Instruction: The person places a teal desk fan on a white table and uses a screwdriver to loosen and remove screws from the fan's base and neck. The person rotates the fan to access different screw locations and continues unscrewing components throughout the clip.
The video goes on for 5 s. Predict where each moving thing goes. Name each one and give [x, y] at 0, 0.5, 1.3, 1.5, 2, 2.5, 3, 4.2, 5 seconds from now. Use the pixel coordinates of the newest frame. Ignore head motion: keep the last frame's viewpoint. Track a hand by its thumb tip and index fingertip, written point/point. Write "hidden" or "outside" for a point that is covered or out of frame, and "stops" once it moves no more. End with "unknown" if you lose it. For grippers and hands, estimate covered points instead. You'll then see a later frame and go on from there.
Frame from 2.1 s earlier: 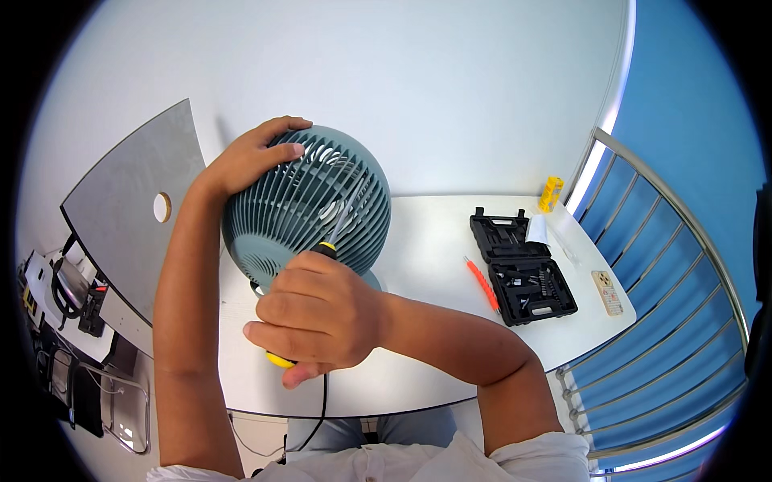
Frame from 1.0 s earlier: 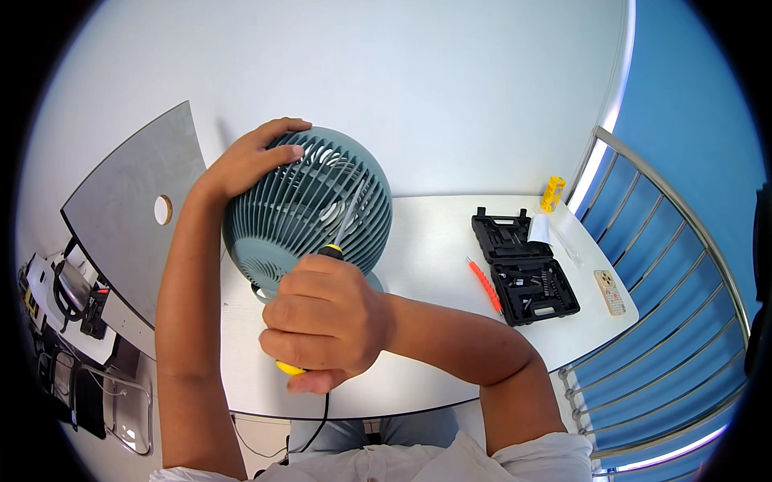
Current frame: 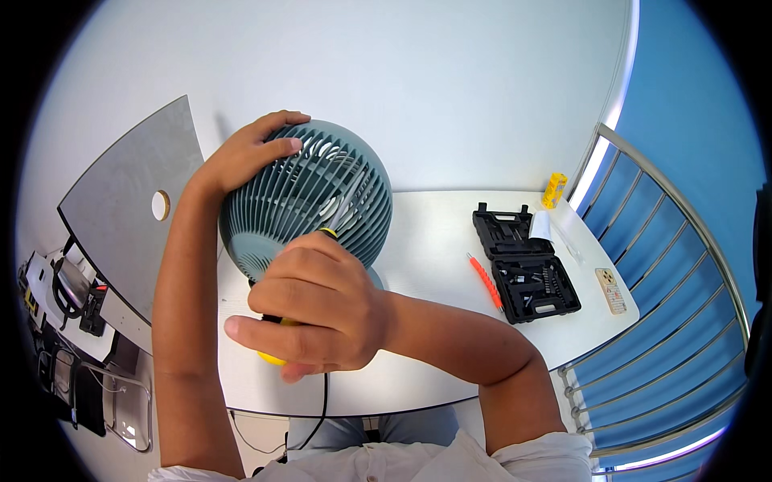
black and yellow screwdriver: [326, 234] [322, 235] [328, 249] [322, 246] [327, 245] [331, 240] [334, 244] [330, 246] [331, 298]
right hand: [276, 392]/[247, 324] [270, 380]/[249, 335] [287, 387]/[270, 340] [277, 381]/[267, 342] [283, 383]/[270, 349] [281, 373]/[265, 336] [283, 372]/[272, 334] [273, 379]/[265, 339] [283, 435]/[272, 405]

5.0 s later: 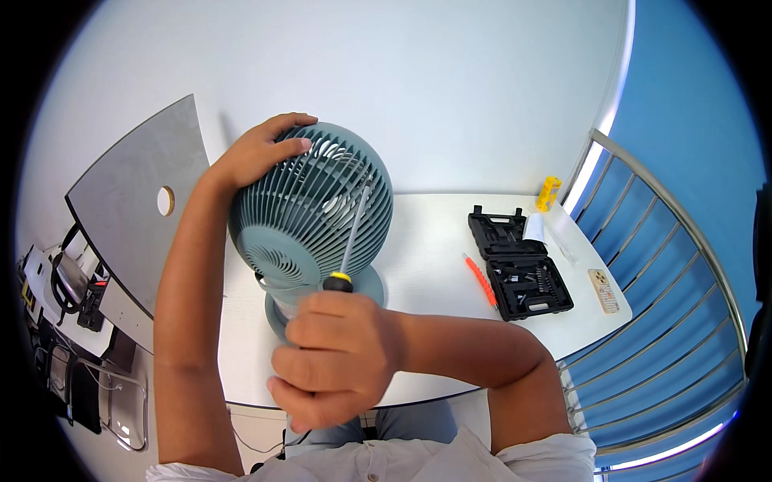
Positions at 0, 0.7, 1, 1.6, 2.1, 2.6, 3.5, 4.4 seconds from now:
teal desk fan: [312, 218] [319, 230] [319, 230] [319, 230] [319, 230] [328, 234] [322, 235] [303, 236]
black and yellow screwdriver: [339, 281] [411, 369] [491, 372] [538, 369] [524, 359] [505, 356] [496, 356] [431, 293]
small metal screw: [369, 182] [419, 240] [431, 254] [449, 275] [460, 288] [460, 288] [460, 288] hidden
left hand: [306, 144]/[312, 120] [405, 236]/[418, 234] [429, 282]/[431, 279] [454, 280]/[454, 273] [322, 172]/[291, 120] [317, 165]/[281, 132] [330, 180]/[275, 131] [274, 140]/[278, 130]
right hand: [290, 413]/[281, 381] [371, 471]/[373, 470] [462, 478]/[472, 448] [544, 438]/[552, 398] [539, 418]/[543, 377] [518, 414]/[517, 372] [514, 407]/[512, 366] [430, 253]/[430, 220]

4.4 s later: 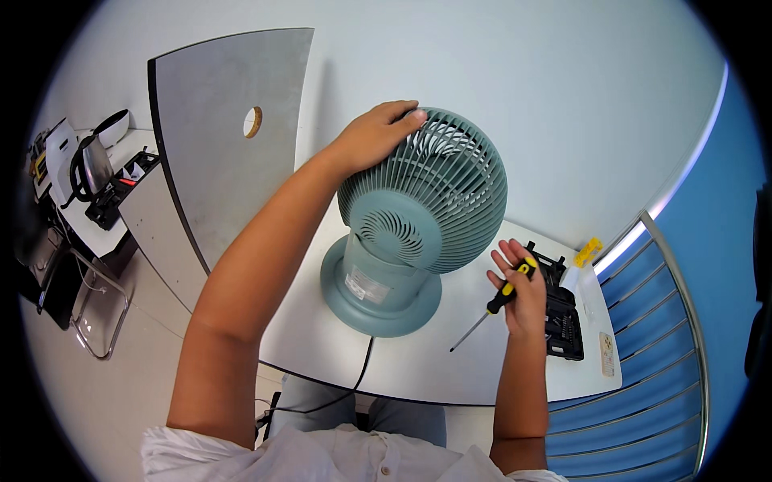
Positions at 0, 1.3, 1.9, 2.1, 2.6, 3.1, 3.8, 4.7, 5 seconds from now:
black and yellow screwdriver: [493, 307] [477, 304] [494, 327] [471, 325] [460, 329] [455, 326] [450, 323] [489, 312] [534, 347]
left hand: [422, 114]/[410, 104] [364, 111]/[384, 114] [397, 92]/[410, 79] [448, 135]/[455, 112] [432, 128]/[440, 108] [430, 127]/[441, 107] [388, 117]/[406, 101] [382, 113]/[384, 86] [468, 144]/[453, 122]
right hand: [508, 272]/[512, 243] [474, 272]/[490, 228] [495, 295]/[502, 258] [475, 292]/[483, 256] [473, 298]/[482, 257] [473, 300]/[491, 255] [466, 304]/[489, 249] [487, 293]/[499, 267] [542, 349]/[567, 330]

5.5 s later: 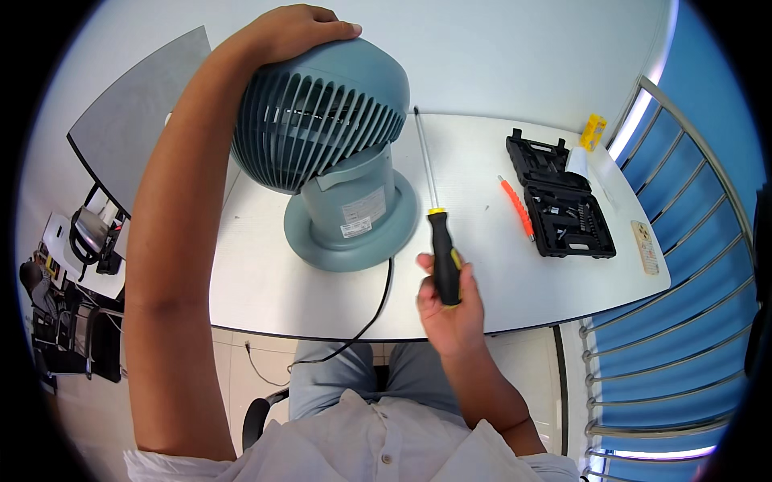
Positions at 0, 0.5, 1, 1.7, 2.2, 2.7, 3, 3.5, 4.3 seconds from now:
black and yellow screwdriver: [437, 216] [388, 240] [372, 234] [359, 231] [356, 230] [344, 231] stops
right hand: [472, 265]/[444, 247] [402, 296]/[400, 255] [375, 293]/[381, 249] [356, 288]/[369, 246] [346, 284]/[365, 246] [334, 286]/[340, 255] [331, 285]/[337, 252] [332, 280]/[345, 246] [331, 281]/[333, 256]

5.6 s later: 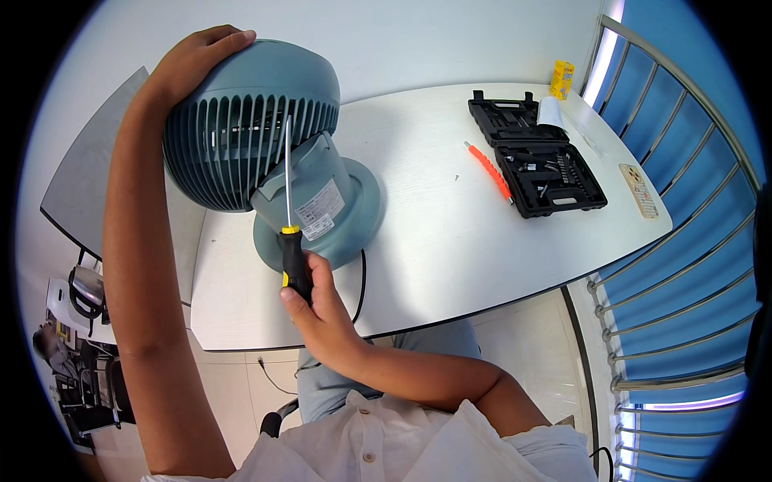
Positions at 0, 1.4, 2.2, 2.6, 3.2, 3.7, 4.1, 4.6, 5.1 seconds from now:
right hand: [282, 291]/[292, 256] [320, 254]/[286, 272] [297, 261]/[284, 263] [300, 260]/[281, 266] [293, 253]/[282, 257] [308, 253]/[288, 272] [293, 252]/[282, 262] [290, 262]/[285, 261] [281, 253]/[287, 246]

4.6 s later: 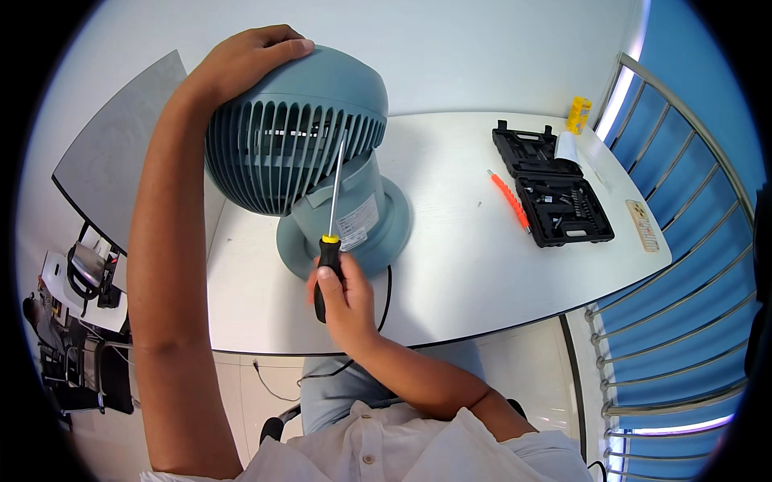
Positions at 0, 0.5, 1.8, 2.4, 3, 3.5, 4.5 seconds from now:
right hand: [323, 270]/[316, 269] [316, 261]/[320, 255] [346, 255]/[313, 275] [335, 270]/[311, 270] [323, 273]/[318, 261] [318, 269]/[321, 253] [315, 274]/[316, 268]

